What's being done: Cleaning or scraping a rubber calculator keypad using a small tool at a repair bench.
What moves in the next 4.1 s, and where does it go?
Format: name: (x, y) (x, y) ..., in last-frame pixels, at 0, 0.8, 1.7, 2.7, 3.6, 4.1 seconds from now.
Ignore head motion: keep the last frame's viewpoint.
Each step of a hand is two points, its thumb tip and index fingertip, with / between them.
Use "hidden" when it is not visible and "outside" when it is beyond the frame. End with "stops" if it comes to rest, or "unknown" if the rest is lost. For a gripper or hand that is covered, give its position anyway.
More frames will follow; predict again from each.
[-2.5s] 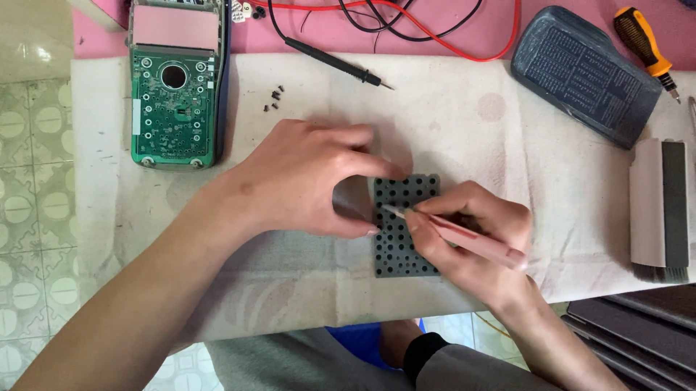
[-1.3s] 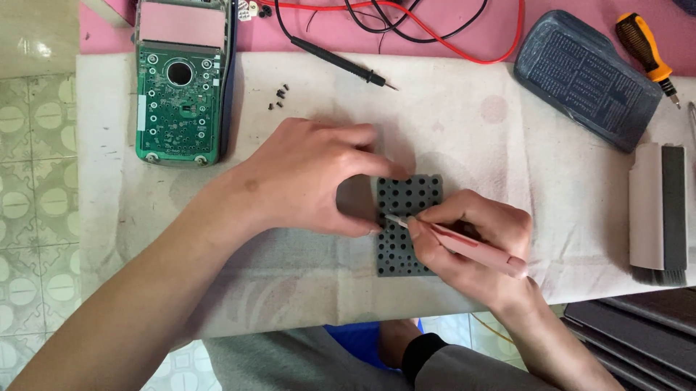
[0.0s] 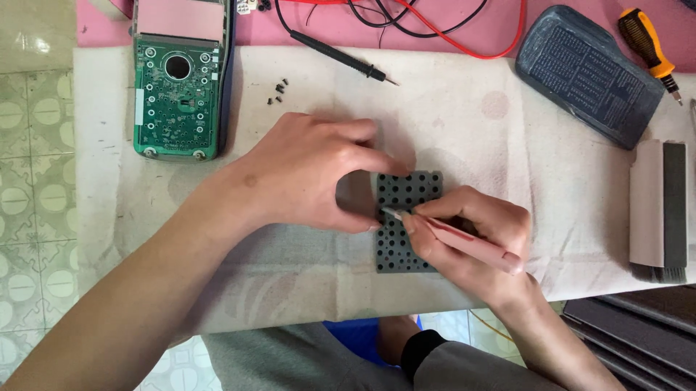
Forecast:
right hand: (409, 219)/(419, 215) (414, 218)/(428, 219) (411, 219)/(422, 222) (423, 217)/(433, 223) (421, 215)/(432, 218) (422, 217)/(431, 225)

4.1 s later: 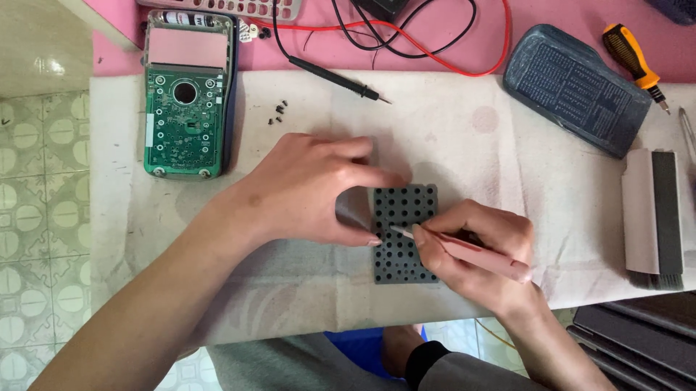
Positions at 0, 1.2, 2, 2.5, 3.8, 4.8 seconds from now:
pink pen-shaped scraping tool: (465, 251) (478, 246) (480, 257) (480, 252) (488, 247) (489, 260)
right hand: (418, 228)/(427, 237) (433, 222)/(445, 218) (428, 236)/(443, 239) (431, 231)/(444, 230) (444, 221)/(449, 218) (446, 231)/(455, 240)

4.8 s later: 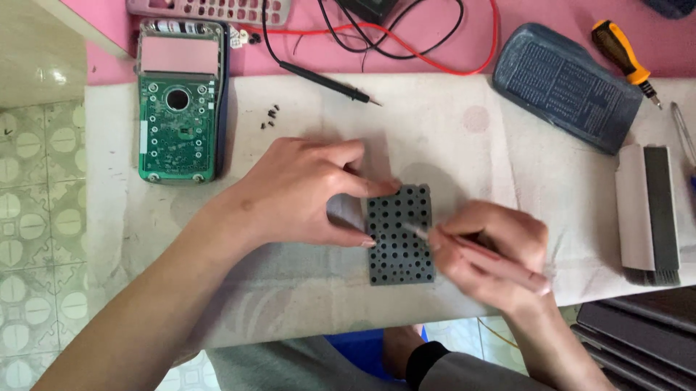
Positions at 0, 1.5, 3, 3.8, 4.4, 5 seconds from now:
pink pen-shaped scraping tool: (481, 257) (458, 257) (497, 249) (489, 254) (498, 247) (496, 242)
right hand: (438, 230)/(447, 238) (412, 247)/(423, 236) (450, 220)/(466, 223) (440, 230)/(454, 235) (451, 221)/(466, 221) (451, 220)/(460, 220)

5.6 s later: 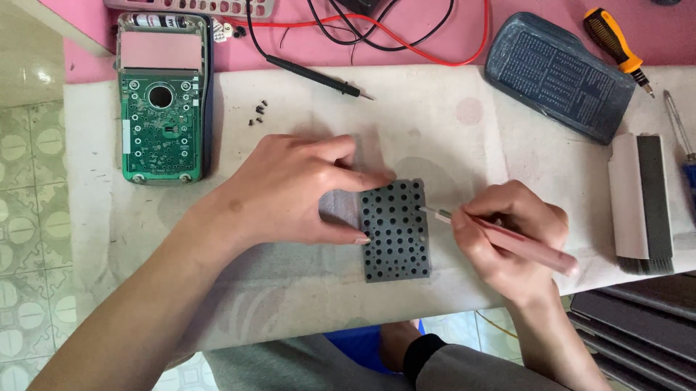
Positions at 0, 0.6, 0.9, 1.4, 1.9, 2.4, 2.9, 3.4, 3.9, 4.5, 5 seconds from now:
right hand: (458, 211)/(471, 216) (449, 221)/(463, 230) (449, 220)/(461, 233) (445, 219)/(461, 233) (453, 218)/(468, 233) (461, 208)/(474, 219) (449, 219)/(462, 232) (448, 220)/(462, 231) (449, 219)/(463, 234) (455, 216)/(469, 227) (449, 217)/(460, 229)

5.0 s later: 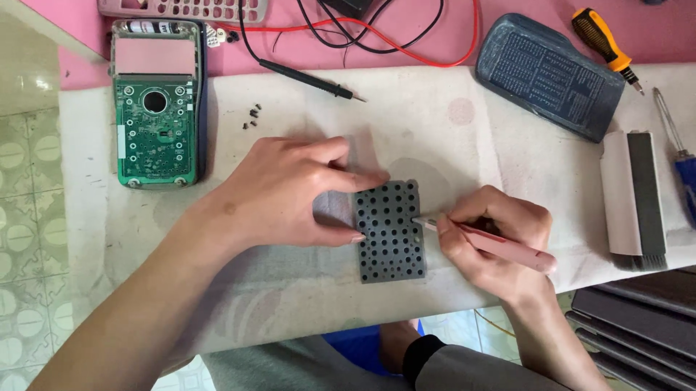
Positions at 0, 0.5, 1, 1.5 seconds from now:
pink pen-shaped scraping tool: (489, 243) (491, 240) (500, 232) (496, 241)
right hand: (442, 217)/(454, 229) (444, 215)/(451, 222) (448, 219)/(459, 202) (448, 225)/(456, 230)

